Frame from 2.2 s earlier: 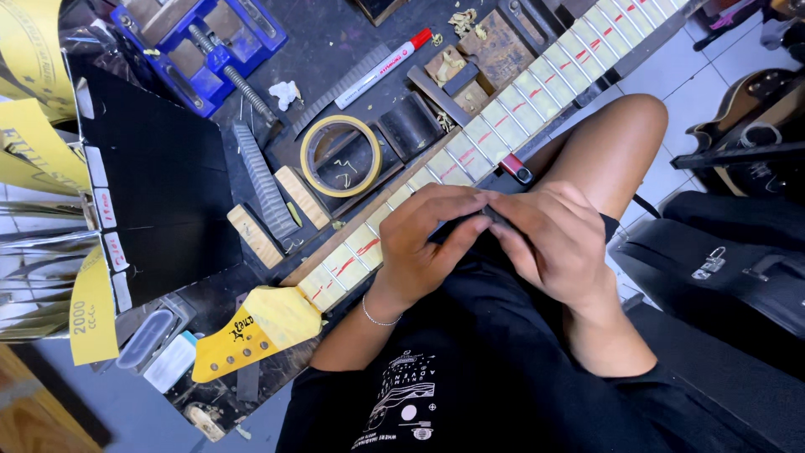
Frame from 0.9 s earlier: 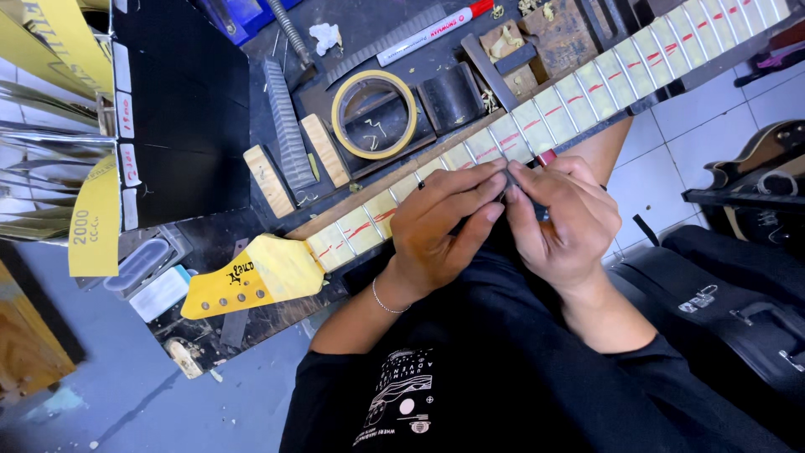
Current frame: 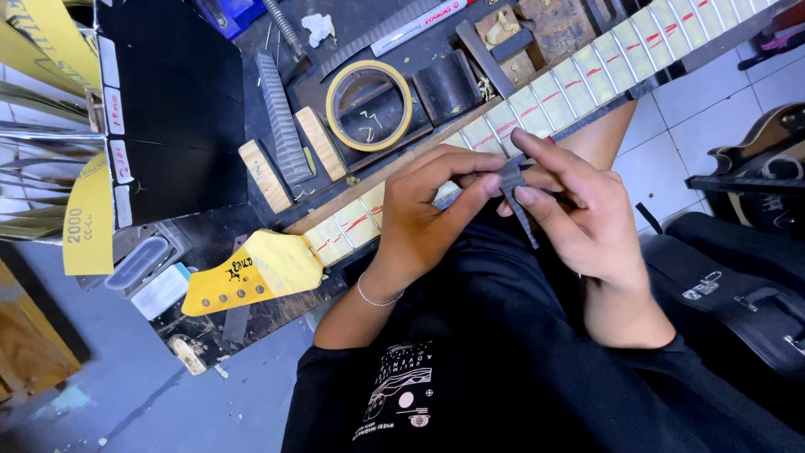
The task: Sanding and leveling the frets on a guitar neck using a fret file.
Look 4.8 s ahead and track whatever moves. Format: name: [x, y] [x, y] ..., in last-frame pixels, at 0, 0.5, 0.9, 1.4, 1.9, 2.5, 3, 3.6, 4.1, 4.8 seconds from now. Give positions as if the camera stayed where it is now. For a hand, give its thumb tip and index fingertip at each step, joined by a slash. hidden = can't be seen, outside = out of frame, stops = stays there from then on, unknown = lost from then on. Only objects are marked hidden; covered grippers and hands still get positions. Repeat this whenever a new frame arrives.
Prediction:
folded dark gray sandpaper strip: [517, 199] [509, 206] [509, 178] [589, 198] [604, 186] [605, 209] [610, 240] [628, 260] [638, 237] [618, 230]
left hand: [500, 180]/[502, 159] [499, 199]/[502, 191] [416, 160]/[414, 155] [492, 202]/[488, 185] [501, 183]/[499, 173] [501, 216]/[510, 207] [495, 225]/[516, 226] [518, 234]/[518, 228] [520, 234]/[515, 236] [515, 228]/[521, 223]
right hand: [519, 188]/[513, 136] [523, 209]/[513, 143] [555, 319]/[524, 281] [503, 201]/[513, 185] [510, 181]/[514, 172] [501, 202]/[504, 197] [514, 221]/[512, 221] [527, 235]/[524, 220] [536, 221]/[532, 232] [526, 213]/[525, 211]

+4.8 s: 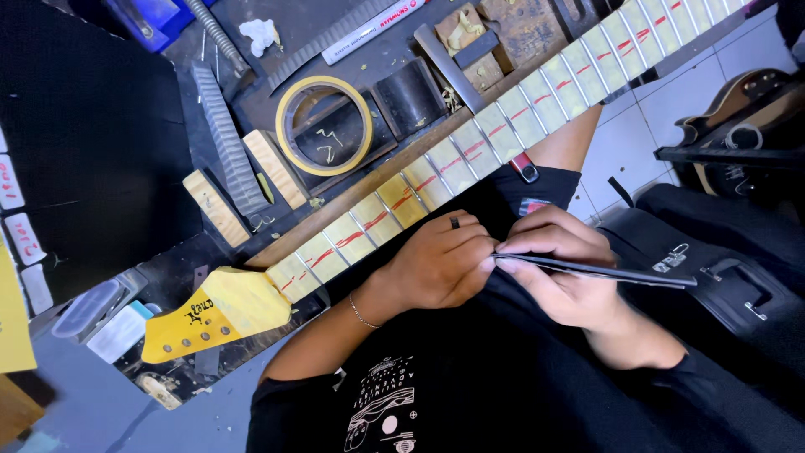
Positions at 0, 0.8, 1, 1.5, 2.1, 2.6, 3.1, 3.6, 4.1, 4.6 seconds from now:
folded dark gray sandpaper strip: [595, 271] [609, 150] [606, 154] [610, 145] [589, 124] [567, 83] [572, 78] [572, 69] [573, 78] [579, 91]
left hand: [490, 267]/[496, 256] [463, 234]/[481, 223] [461, 235]/[479, 227] [446, 227]/[469, 226] [455, 244]/[477, 224] [456, 243]/[477, 228] stops
right hand: [501, 255]/[500, 250] [527, 135]/[538, 141] [525, 134]/[533, 143] [526, 134]/[538, 153] [503, 111]/[523, 147] [501, 96]/[525, 114] [505, 97]/[541, 148] [501, 102]/[535, 130] [500, 105]/[539, 157] [505, 110]/[535, 144]

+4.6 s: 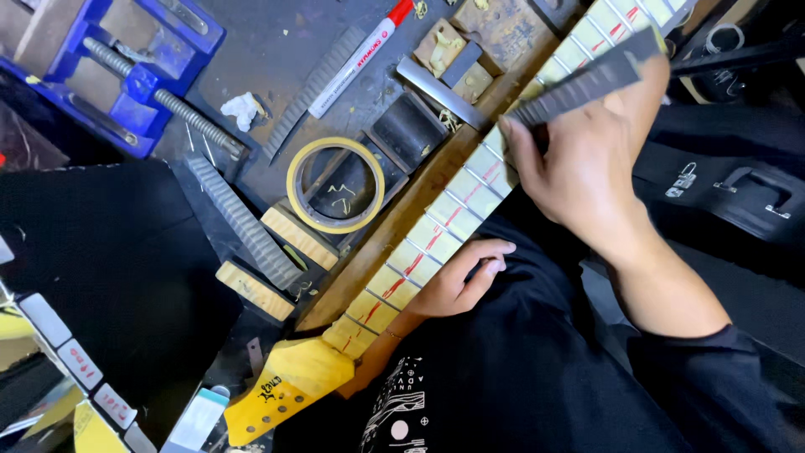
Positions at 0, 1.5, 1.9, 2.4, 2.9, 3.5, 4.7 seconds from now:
folded dark gray sandpaper strip: [581, 86] [564, 78] [567, 79] [550, 81] [569, 102] [590, 147] [578, 153]
right hand: [509, 120]/[547, 147] [499, 108]/[547, 161] [500, 120]/[556, 160] [504, 103]/[531, 131] [508, 124]/[526, 121] [532, 141]/[550, 147] [522, 128]/[535, 173]

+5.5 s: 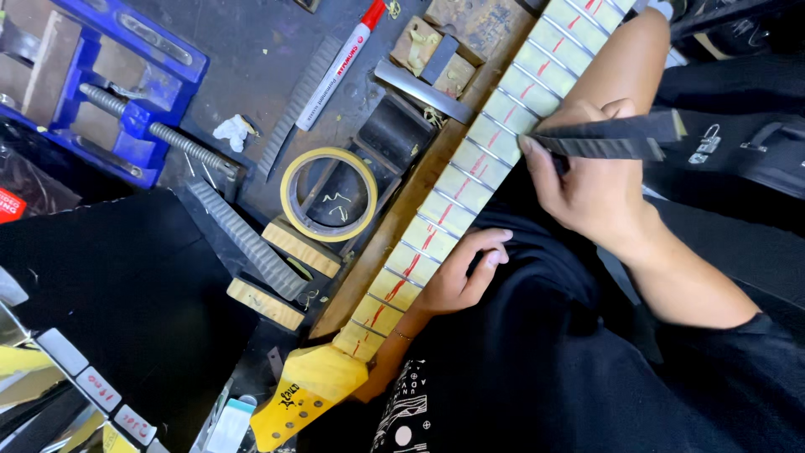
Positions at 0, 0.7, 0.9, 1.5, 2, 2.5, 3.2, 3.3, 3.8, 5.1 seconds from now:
folded dark gray sandpaper strip: [604, 137] [562, 78] [578, 98] [547, 68] [526, 67] [615, 172] [576, 189] [577, 187] [654, 184] [574, 185]
right hand: [527, 137]/[538, 144] [500, 118]/[528, 131] [513, 125]/[530, 123] [486, 109]/[548, 146] [479, 103]/[532, 143] [538, 151]/[543, 156] [534, 142]/[544, 153] [532, 143]/[545, 154] [559, 146]/[572, 154] [528, 150]/[540, 150]

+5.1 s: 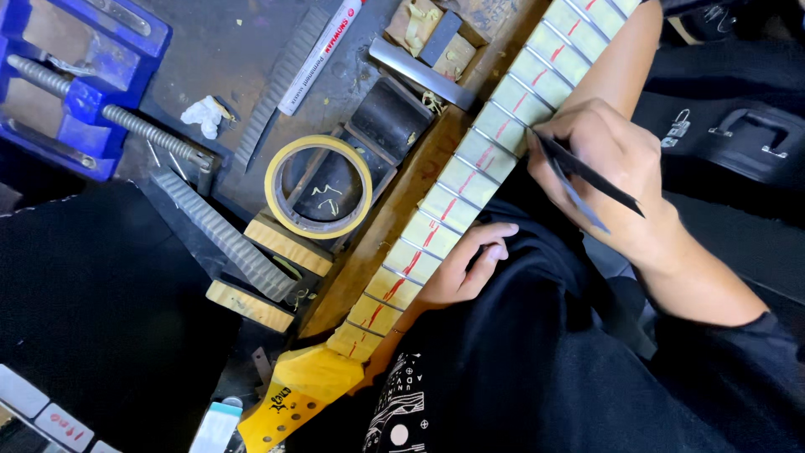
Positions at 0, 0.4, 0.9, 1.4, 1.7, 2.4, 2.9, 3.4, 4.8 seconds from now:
folded dark gray sandpaper strip: [582, 176] [568, 132] [596, 139] [590, 123] [614, 123] [602, 115] [618, 119] [581, 55] [612, 126]
right hand: [534, 137]/[547, 138] [510, 115]/[529, 114] [517, 123]/[535, 133] [510, 113]/[535, 123] [521, 123]/[545, 128] [517, 117]/[548, 126] [531, 127]/[557, 131] [503, 103]/[561, 134] [531, 126]/[561, 132]

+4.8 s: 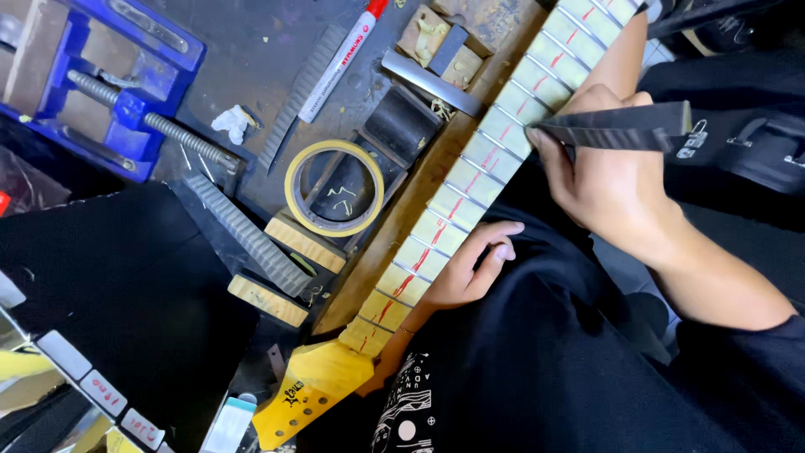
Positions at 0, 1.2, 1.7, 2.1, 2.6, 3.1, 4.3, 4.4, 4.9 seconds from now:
folded dark gray sandpaper strip: [613, 127] [550, 57] [540, 50] [535, 42] [573, 71] [611, 109] [616, 106] [569, 78] [576, 87]
right hand: [535, 128]/[564, 134] [492, 95]/[518, 108] [491, 98]/[531, 93] [485, 93]/[532, 110] [517, 110]/[540, 104] [538, 123]/[566, 121] [537, 126]/[562, 124] [509, 103]/[533, 86] [509, 106]/[527, 110]

